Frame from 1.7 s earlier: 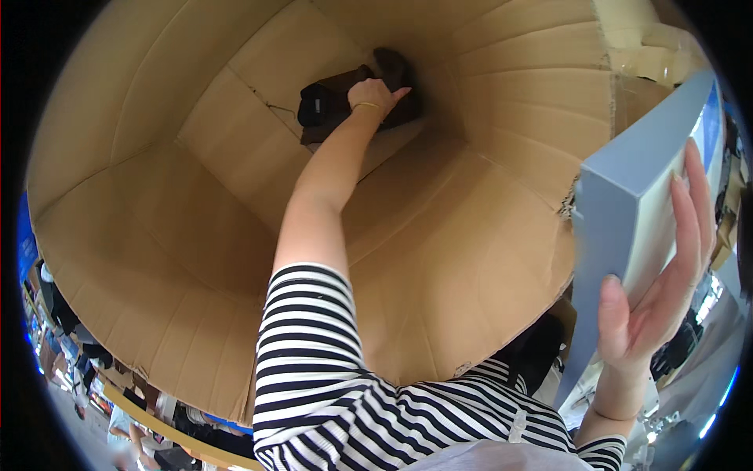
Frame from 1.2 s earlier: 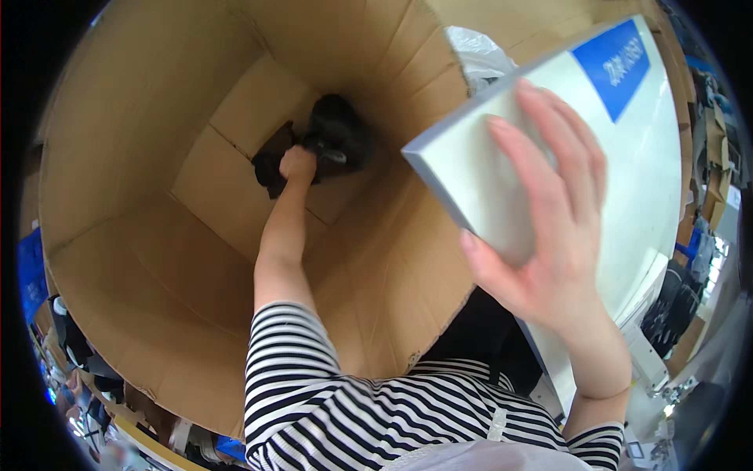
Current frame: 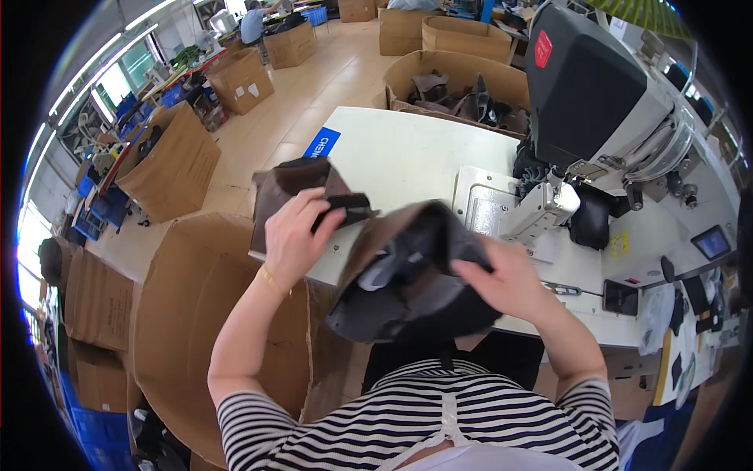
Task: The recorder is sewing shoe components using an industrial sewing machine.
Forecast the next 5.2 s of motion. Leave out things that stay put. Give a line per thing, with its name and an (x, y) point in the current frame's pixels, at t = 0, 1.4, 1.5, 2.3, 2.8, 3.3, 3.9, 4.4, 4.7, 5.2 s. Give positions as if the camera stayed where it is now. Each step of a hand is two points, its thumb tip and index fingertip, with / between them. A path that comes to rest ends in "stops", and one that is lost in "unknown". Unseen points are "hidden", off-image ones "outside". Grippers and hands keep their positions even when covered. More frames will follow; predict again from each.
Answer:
brown shoe upper with black and grey lining: (412, 273) (461, 245) (460, 232) (487, 200) (487, 201) (496, 196) (491, 199) (496, 201) (495, 196) (494, 184)
brown shoe upper with black and grey lining: (300, 198) (339, 178) stops
left hand: (329, 214)/(318, 202) (408, 275)/(429, 286) (423, 266)/(442, 272) (472, 219)/(478, 198) (464, 220)/(471, 198) (467, 215)/(471, 189) (471, 216)/(477, 196) (476, 229)/(485, 200) (481, 224)/(489, 194) (493, 213)/(500, 193)
right hand: (458, 268)/(457, 243) (523, 241)/(517, 237) (518, 228)/(512, 227) (535, 234)/(522, 238) (532, 240)/(520, 240) (528, 236)/(515, 240) (533, 242)/(520, 236) (532, 251)/(518, 248) (537, 242)/(520, 242) (544, 225)/(529, 229)

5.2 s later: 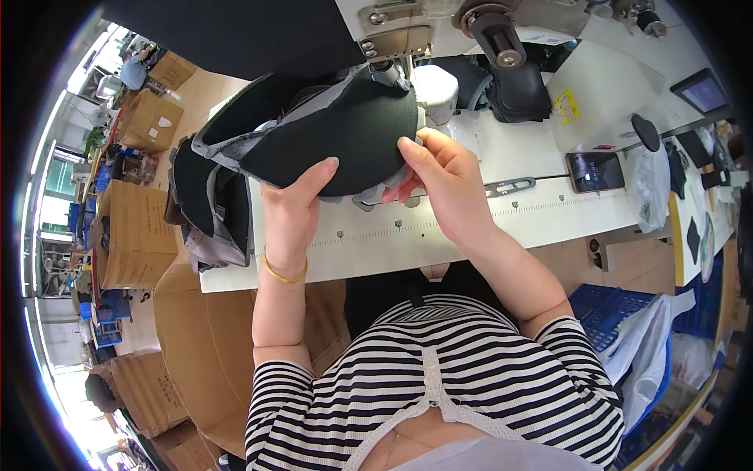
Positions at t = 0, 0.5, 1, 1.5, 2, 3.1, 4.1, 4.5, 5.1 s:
brown shoe upper with black and grey lining: (308, 133) (308, 127) (305, 135) (311, 151) (325, 158) (330, 171) (335, 149) (334, 139) (333, 140)
left hand: (329, 163)/(326, 135) (342, 146)/(337, 130) (356, 133)/(349, 117) (378, 129)/(382, 119) (436, 273)/(435, 209) (257, 129)/(259, 130) (246, 124)/(247, 129) (249, 120)/(250, 123) (251, 111)/(259, 104)
right hand: (406, 142)/(392, 154) (404, 135)/(394, 146) (404, 127)/(391, 141) (413, 122)/(402, 136) (418, 123)/(402, 136) (406, 131)/(386, 131) (429, 124)/(415, 150) (433, 126)/(438, 161) (426, 141)/(421, 160)

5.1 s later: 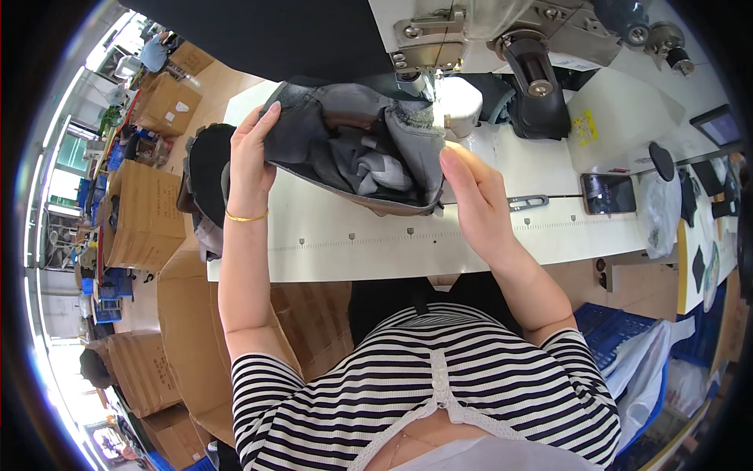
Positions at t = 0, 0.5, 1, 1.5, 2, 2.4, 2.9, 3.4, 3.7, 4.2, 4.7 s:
brown shoe upper with black and grey lining: (207, 191) (207, 191) (227, 168) (331, 168) (344, 167) (349, 158) (346, 155) (349, 159) (350, 152) (348, 139) (343, 131)
left hand: (272, 107)/(280, 100) (258, 26)/(253, 25) (188, 146)/(180, 135) (320, 219)/(327, 202) (325, 215)/(334, 187) (324, 187)/(333, 162) (319, 186)/(328, 163) (319, 188)/(328, 158) (326, 203)/(335, 158) (337, 178)/(346, 144) (357, 167)/(364, 136)
right hand: (447, 154)/(440, 172) (437, 211)/(417, 205) (374, 238)/(364, 249) (388, 198)/(381, 186) (420, 194)/(401, 192) (423, 174)/(406, 171) (416, 174)/(400, 176) (416, 183)/(399, 174) (419, 182)/(398, 178) (423, 147)/(403, 160) (431, 142)/(412, 158)

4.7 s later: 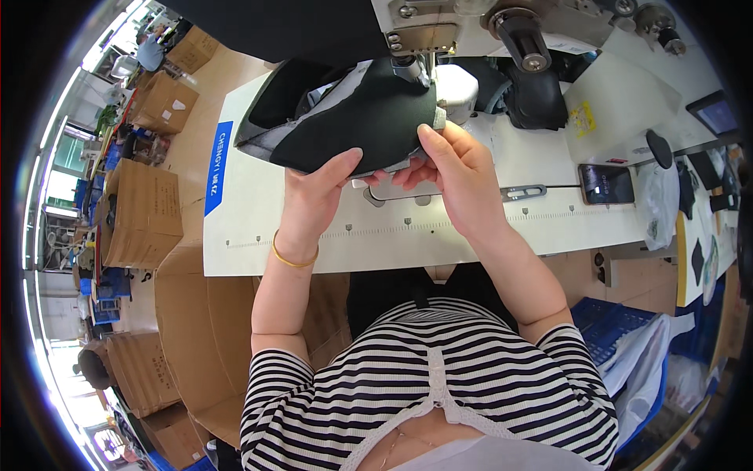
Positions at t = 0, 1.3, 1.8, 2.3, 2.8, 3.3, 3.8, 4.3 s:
brown shoe upper with black and grey lining: (339, 118) (329, 148) (338, 145) (335, 148) (338, 147) (339, 147) (338, 141) (340, 139)
left hand: (353, 153)/(360, 123) (426, 132)/(428, 123) (278, 208)/(252, 179) (261, 96)/(268, 94) (253, 111)/(260, 112) (242, 128)/(247, 125) (240, 135)/(244, 129) (243, 137)/(248, 128)
right hand: (427, 128)/(408, 145) (445, 110)/(423, 127) (415, 142)/(400, 154) (413, 136)/(390, 140) (421, 132)/(403, 138) (426, 138)/(411, 124) (439, 134)/(423, 120) (436, 137)/(427, 118)

